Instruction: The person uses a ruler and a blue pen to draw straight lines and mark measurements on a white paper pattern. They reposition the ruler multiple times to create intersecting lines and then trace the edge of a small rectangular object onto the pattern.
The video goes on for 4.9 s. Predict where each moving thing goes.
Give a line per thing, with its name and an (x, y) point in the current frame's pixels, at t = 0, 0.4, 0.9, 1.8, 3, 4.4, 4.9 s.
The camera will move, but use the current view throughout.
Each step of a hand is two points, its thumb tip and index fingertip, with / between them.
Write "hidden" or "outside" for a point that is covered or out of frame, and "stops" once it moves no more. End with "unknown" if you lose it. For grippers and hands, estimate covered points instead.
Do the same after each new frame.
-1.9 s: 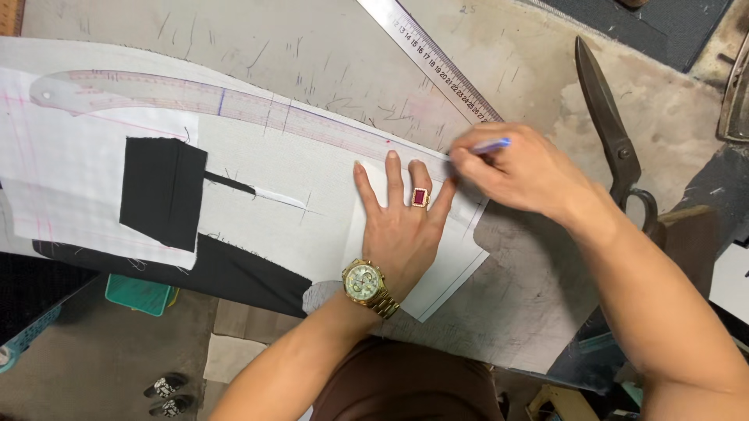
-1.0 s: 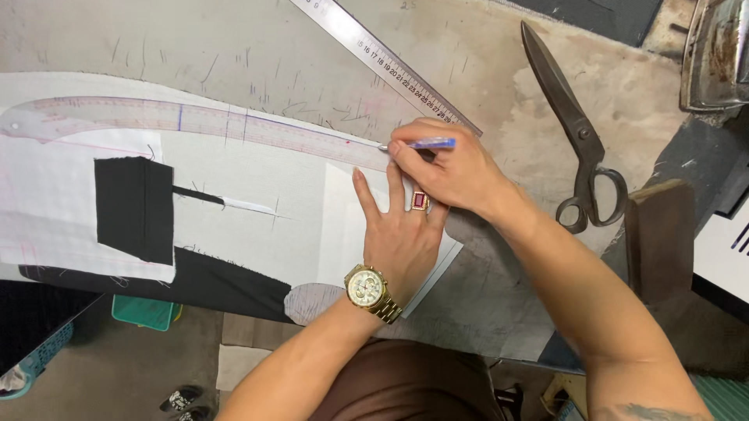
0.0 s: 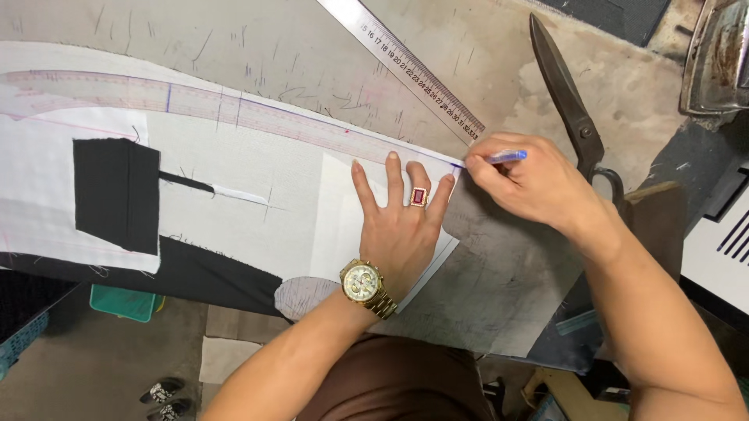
blue ballpoint pen: (497, 158) (487, 158) (475, 155) (447, 179) (444, 332) (481, 228) (484, 228)
clear curved ruler: (225, 108) (226, 108) (226, 106) (236, 109) (351, 108) (357, 140) (357, 143)
left hand: (427, 210)/(442, 176) (428, 213)/(443, 178) (429, 213)/(440, 179) (349, 230)/(358, 205) (225, 131)/(267, 105) (425, 205)/(436, 173) (425, 204)/(438, 175)
right hand: (463, 157)/(462, 168) (460, 158)/(465, 166) (449, 159)/(460, 166) (429, 172)/(433, 167) (416, 304)/(418, 296) (467, 212)/(467, 210) (466, 211)/(468, 209)

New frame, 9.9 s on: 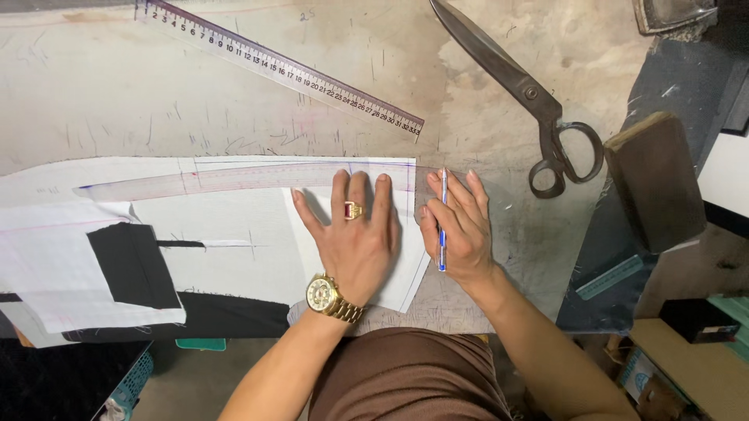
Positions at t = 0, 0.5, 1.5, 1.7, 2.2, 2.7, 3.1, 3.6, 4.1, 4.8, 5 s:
blue ballpoint pen: (442, 220) (480, 198) (432, 153) (430, 153) (425, 150) (405, 149) (406, 150) (408, 154) (418, 154) (429, 157) (419, 160)
clear curved ruler: (297, 175) (289, 179) (277, 182) stops
left hand: (386, 205)/(390, 174) (390, 217)/(402, 178) stops
right hand: (424, 206)/(425, 207) (444, 183)/(436, 176) (405, 153)/(417, 167) (406, 155)/(416, 167) (396, 154)/(408, 167) (381, 152)/(386, 163) (379, 152)/(385, 163) (376, 158)/(377, 166) (386, 157)/(381, 163) (399, 157)/(412, 169) (394, 157)/(402, 169)

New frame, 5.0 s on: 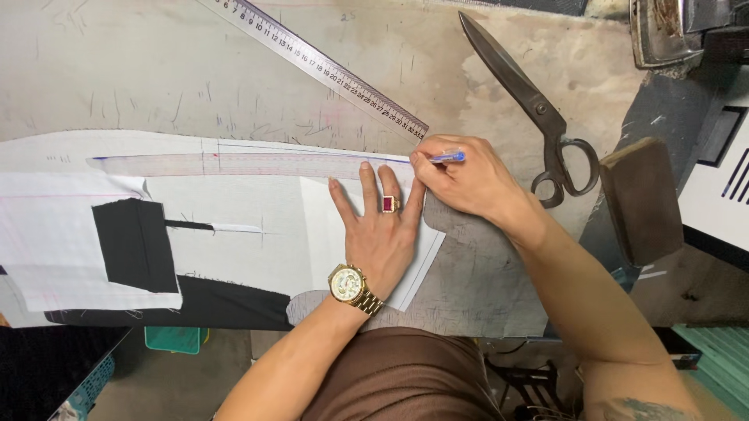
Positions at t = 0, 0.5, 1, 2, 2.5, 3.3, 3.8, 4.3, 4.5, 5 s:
blue ballpoint pen: (440, 159) (453, 161) (474, 156) (589, 296) (562, 334) (462, 205) (461, 190) stops
clear curved ruler: (304, 165) (302, 166) (304, 165) (272, 52) (233, 51) stops
short metal ruler: hidden hidden hidden (618, 281) (553, 286) (416, 191) stops
long metal ruler: (310, 58) (310, 58) (310, 58) (320, 33) stops
left hand: (401, 216)/(416, 179) (399, 217)/(416, 178) (400, 216)/(417, 178) (370, 116)/(369, 85) (395, 239)/(406, 225) (421, 215)/(420, 186) (421, 210)/(426, 180) stops
right hand: (417, 154)/(422, 166) (428, 156)/(432, 167) (449, 158)/(456, 171) (568, 271)/(589, 282) (533, 293)/(550, 304) (439, 188)/(447, 191) (425, 178)/(446, 179) stops

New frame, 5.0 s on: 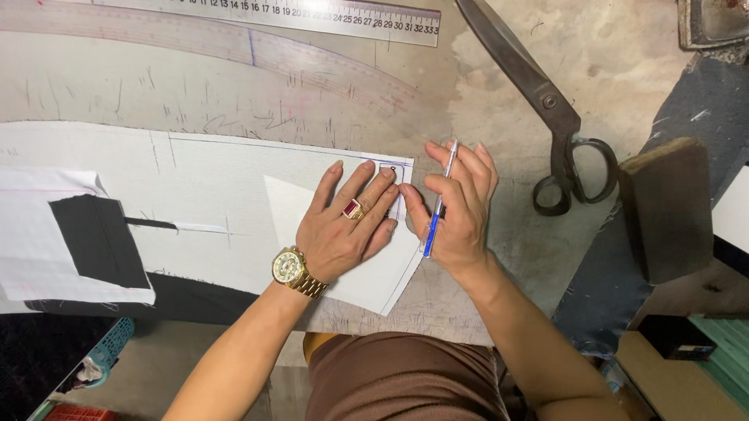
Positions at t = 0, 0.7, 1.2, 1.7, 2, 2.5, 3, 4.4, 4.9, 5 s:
blue ballpoint pen: (440, 200) (439, 201) (439, 200) (440, 200) (440, 200) (442, 200) (458, 165) (453, 168) (442, 169) (451, 169)

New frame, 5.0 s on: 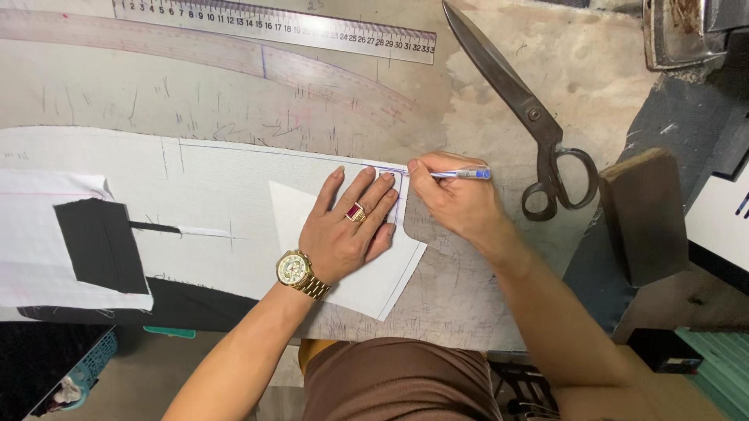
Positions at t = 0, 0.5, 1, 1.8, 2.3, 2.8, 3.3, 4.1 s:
blue ballpoint pen: (448, 174) (446, 179) (451, 177) (452, 175) (447, 180) (445, 177) (489, 216) (490, 300)
short metal ruler: (390, 199) (390, 200) (389, 198) (390, 199) (391, 198) (390, 198) (375, 196) (226, 70)
left hand: (392, 221)/(399, 189) (393, 222)/(399, 191) (393, 221)/(399, 188) (392, 221)/(398, 190) (393, 220)/(400, 188) (393, 221)/(400, 189) (380, 212)/(384, 186) (237, 95)/(207, 47)
right hand: (413, 161)/(412, 184) (414, 163)/(413, 188) (415, 168)/(412, 191) (414, 161)/(406, 180) (414, 163)/(411, 183) (412, 161)/(406, 180) (469, 186)/(462, 178) (473, 277)/(479, 259)

